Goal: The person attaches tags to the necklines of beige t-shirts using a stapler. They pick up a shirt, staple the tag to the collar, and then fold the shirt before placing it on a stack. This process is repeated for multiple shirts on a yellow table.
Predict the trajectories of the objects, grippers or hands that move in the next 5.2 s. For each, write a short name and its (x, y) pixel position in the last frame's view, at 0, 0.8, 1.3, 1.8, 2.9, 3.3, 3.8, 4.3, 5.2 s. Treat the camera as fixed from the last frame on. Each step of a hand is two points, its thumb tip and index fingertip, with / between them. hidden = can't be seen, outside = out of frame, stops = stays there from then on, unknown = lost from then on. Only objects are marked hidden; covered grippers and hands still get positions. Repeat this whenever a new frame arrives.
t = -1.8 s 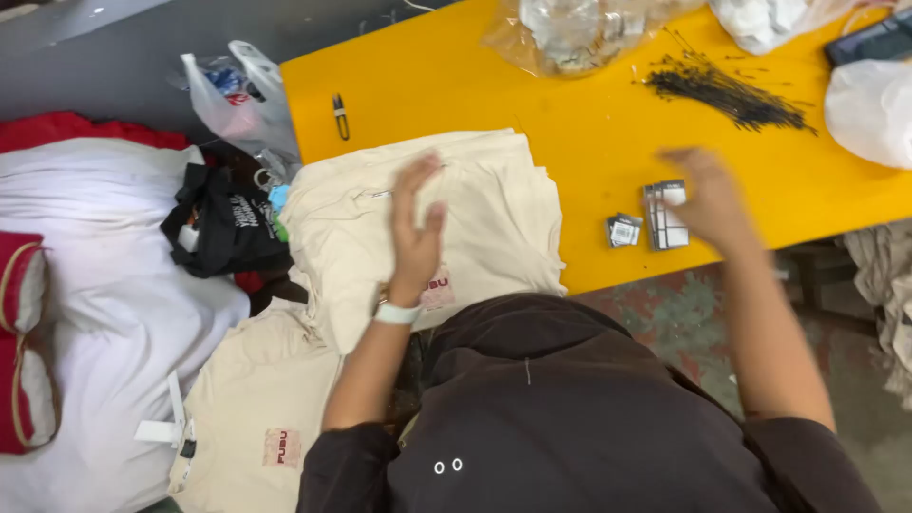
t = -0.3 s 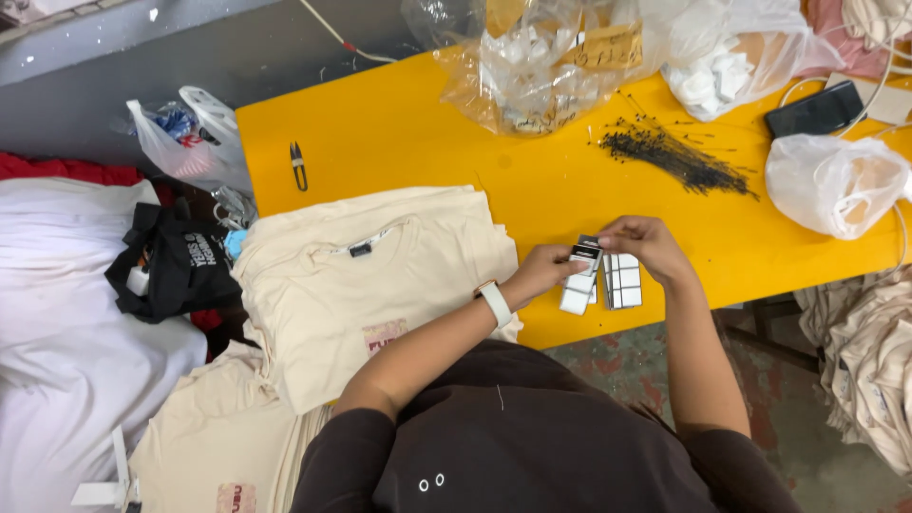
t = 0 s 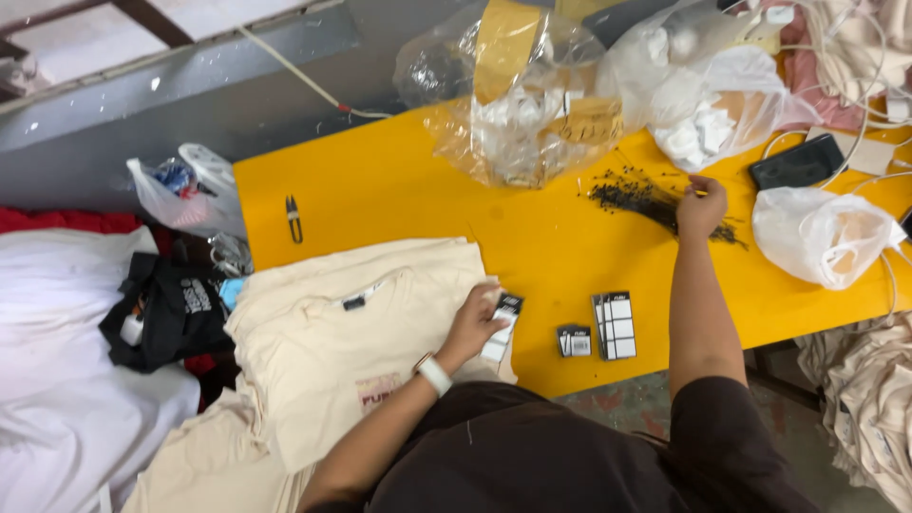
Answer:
black and white hang tag set: (502, 326) (563, 307) (496, 389) (407, 418) (343, 413) (330, 424) (326, 410) (350, 357) (378, 349)
thin black string fastener: hidden hidden (491, 358) (447, 351) (352, 376) (331, 399) (332, 389) (353, 356) (379, 283)
left hand: (507, 324)/(498, 289) (550, 299)/(558, 303) (485, 375)/(492, 383) (397, 420)/(401, 411) (342, 397)/(327, 376) (317, 410)/(304, 387) (309, 411)/(305, 393) (323, 381)/(326, 368) (347, 319)/(341, 304)
right hand: (690, 185)/(693, 175) (633, 237)/(612, 231) (503, 354)/(492, 359) (454, 344)/(450, 343) (355, 380)/(355, 371) (334, 396)/(331, 395) (331, 392)/(333, 395) (355, 356)/(354, 349) (390, 283)/(374, 280)

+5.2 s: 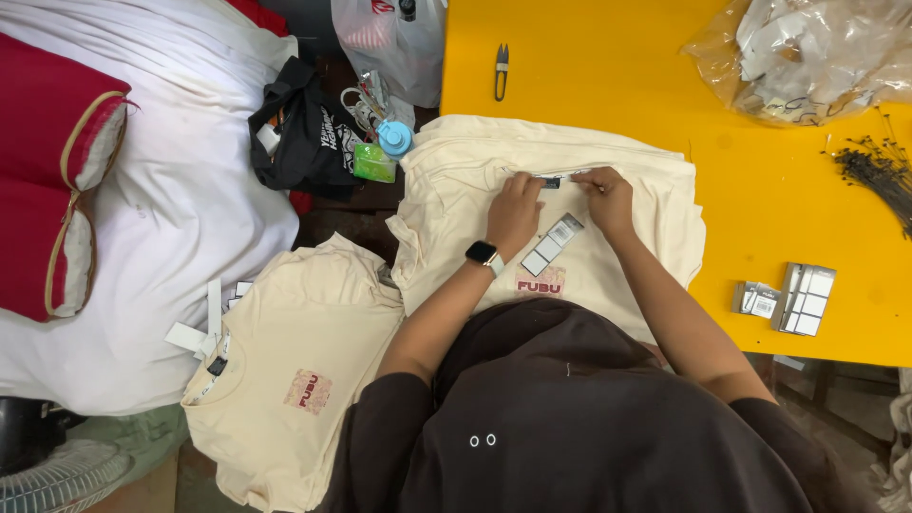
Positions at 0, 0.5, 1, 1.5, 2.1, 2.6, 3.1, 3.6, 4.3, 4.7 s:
black and white hang tag set: (551, 245) (551, 245) (551, 245) (573, 229) (561, 227) (548, 225) (547, 227) (549, 237) (555, 230) (555, 230)
thin black string fastener: (573, 180) (561, 182) (576, 195) hidden hidden (542, 180) (538, 184) (533, 199) (542, 202) (542, 202)
left hand: (539, 204)/(540, 186) (548, 191)/(549, 179) (555, 201)/(557, 196) (597, 250)/(596, 257) (574, 246)/(572, 253) (534, 185)/(535, 179) (531, 185)/(539, 181) (534, 200)/(534, 197) (458, 215)/(455, 196) (378, 293)/(374, 294)
right hand: (584, 184)/(573, 174) (557, 187)/(558, 162) (568, 192)/(569, 162) (573, 187)/(568, 172) (539, 186)/(545, 179) (545, 171)/(544, 171) (542, 176)/(544, 180) (539, 192)/(540, 200) (691, 241)/(700, 235) (668, 345)/(686, 353)

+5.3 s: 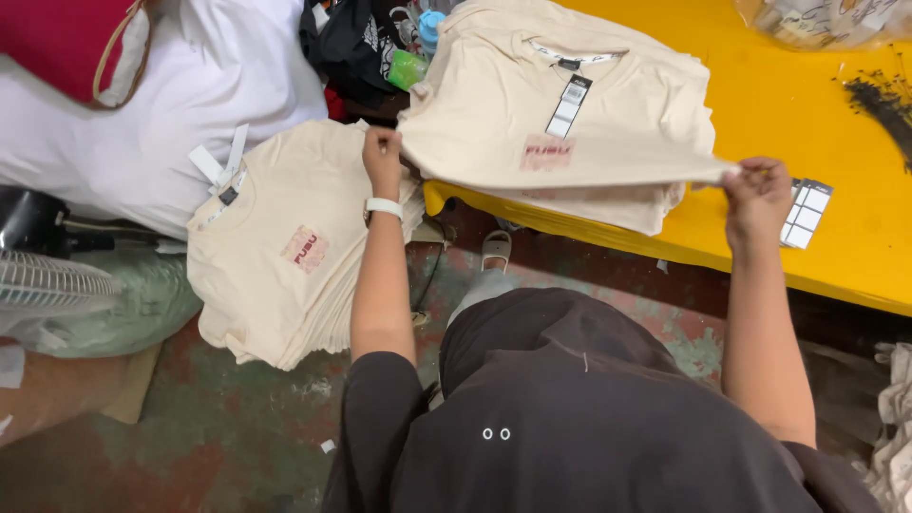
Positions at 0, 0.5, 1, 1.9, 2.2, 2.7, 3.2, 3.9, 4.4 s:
beige FUBU t-shirt: (559, 121) (531, 134) (485, 199) (479, 328) (509, 276) (547, 69) (556, 127) (563, 98) (574, 102)
black thread snips: outside outside outside outside outside outside outside (662, 123) outside
left hand: (395, 133)/(394, 138) (297, 82)/(230, 54) (199, 276)/(187, 263) (296, 328)/(298, 324) (277, 274)/(274, 259) outside outside (664, 129)/(667, 115) outside
right hand: (727, 172)/(749, 163) (844, 34)/outside (740, 50)/(775, 8) (644, 248)/(620, 246) (743, 247)/(725, 225) outside (683, 173)/(684, 178) (723, 129)/(723, 133) (723, 75)/(718, 87)

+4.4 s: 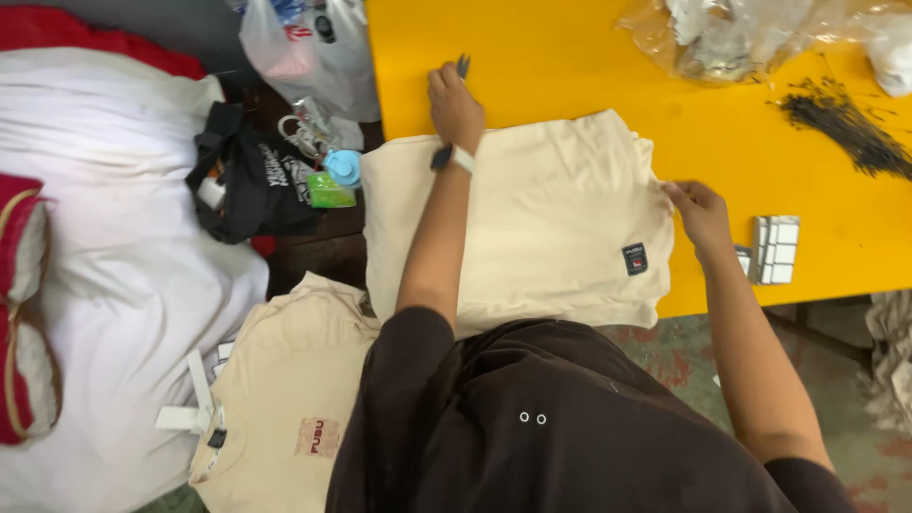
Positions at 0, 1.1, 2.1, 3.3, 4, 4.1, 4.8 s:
beige FUBU t-shirt: (520, 221) (502, 230) outside (282, 429) stops
black thread snips: (460, 74) (430, 86) stops
left hand: (457, 83)/(454, 68) (291, 271)/(298, 276) outside (468, 210)/(463, 182) (688, 299)/(684, 293) (732, 299)/(708, 284) (732, 258)/(721, 254)
right hand: (668, 184)/(665, 191) (690, 202)/(679, 172) (297, 399)/(285, 405) (646, 368)/(665, 355) (725, 293)/(747, 256) (730, 301)/(747, 264) (807, 238)/(808, 230)

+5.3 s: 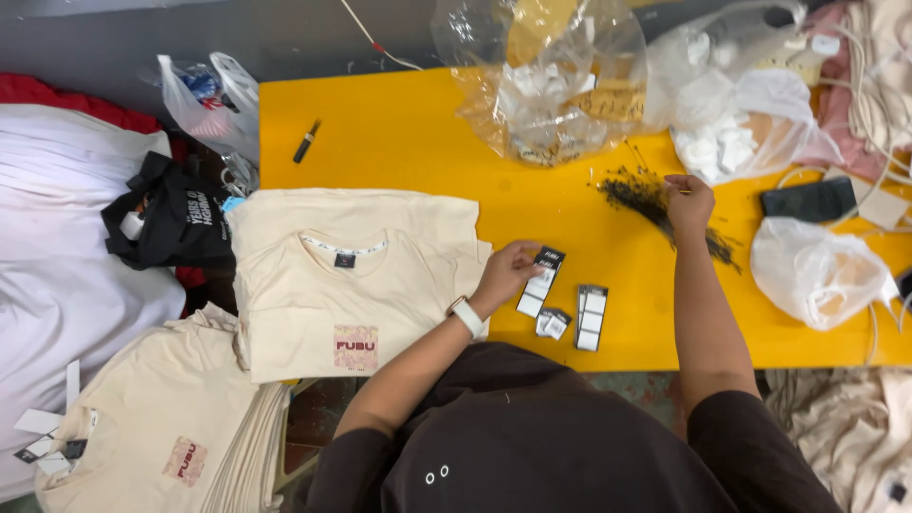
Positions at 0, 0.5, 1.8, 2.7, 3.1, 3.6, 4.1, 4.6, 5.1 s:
black and white hang tag set: (539, 281) (531, 288) (446, 331) (289, 305) (265, 310) (285, 296) (291, 297) (315, 324) (315, 324)
thin black string fastener: (670, 185) (660, 147) hidden (320, 278) (286, 286) (304, 286) (356, 296) (370, 251) (364, 266)
left hand: (545, 270)/(538, 247) (535, 280)/(527, 273) (446, 328)/(446, 318) (298, 288)/(287, 262) (283, 288)/(276, 274) (293, 298)/(295, 286) (331, 317)/(333, 314) (339, 276)/(342, 259) (351, 258)/(349, 260)
right hand: (666, 184)/(668, 178) (654, 135)/(658, 135) (430, 289)/(421, 265) (322, 280)/(322, 275) (288, 287)/(285, 286) (307, 289)/(305, 290) (356, 306)/(349, 301) (378, 252)/(370, 244) (365, 264)/(363, 250)

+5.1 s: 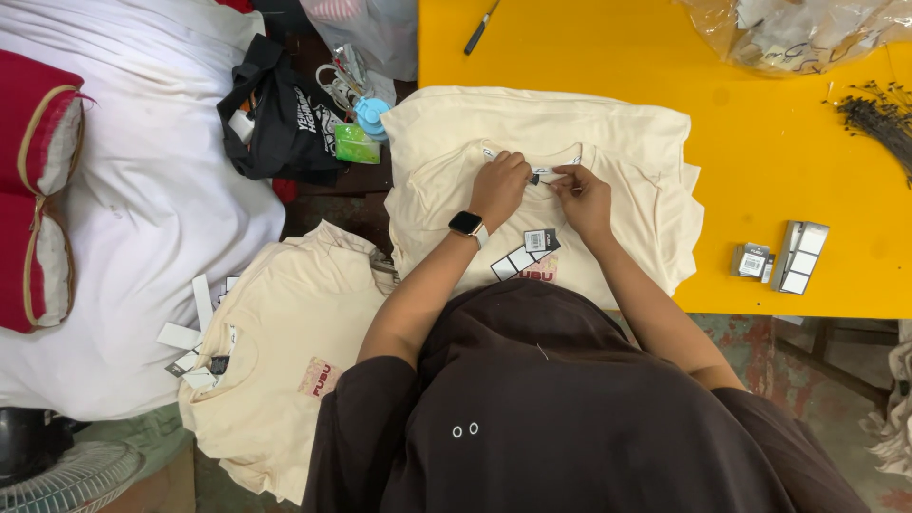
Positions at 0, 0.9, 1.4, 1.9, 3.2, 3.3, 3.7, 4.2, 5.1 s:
black thread snips: (480, 27) (480, 27) (480, 27) (480, 27) (480, 27) (480, 27) (480, 27) (481, 18) (528, 150)
black and white hang tag set: (523, 255) (523, 255) (517, 260) (510, 266) (503, 225) (504, 225) (503, 210) (506, 171) (506, 171)
thin black string fastener: (551, 188) (548, 191) (517, 175) (536, 191) (510, 173) (512, 175) (515, 180) (528, 175) (548, 165)
left hand: (525, 179)/(525, 181) (526, 187)/(526, 182) (562, 240)/(560, 247) (553, 231)/(551, 235) (511, 177)/(511, 173) (512, 178)/(511, 176) (509, 186)/(510, 185) (482, 15)/(476, 19) (516, 155)/(521, 148)
right hand: (552, 187)/(554, 169) (545, 189)/(552, 167) (511, 182)/(519, 169) (510, 162)/(506, 156) (512, 171)/(511, 166) (513, 173)/(516, 168) (518, 179)/(525, 176) (500, 175)/(508, 186) (543, 155)/(538, 152)

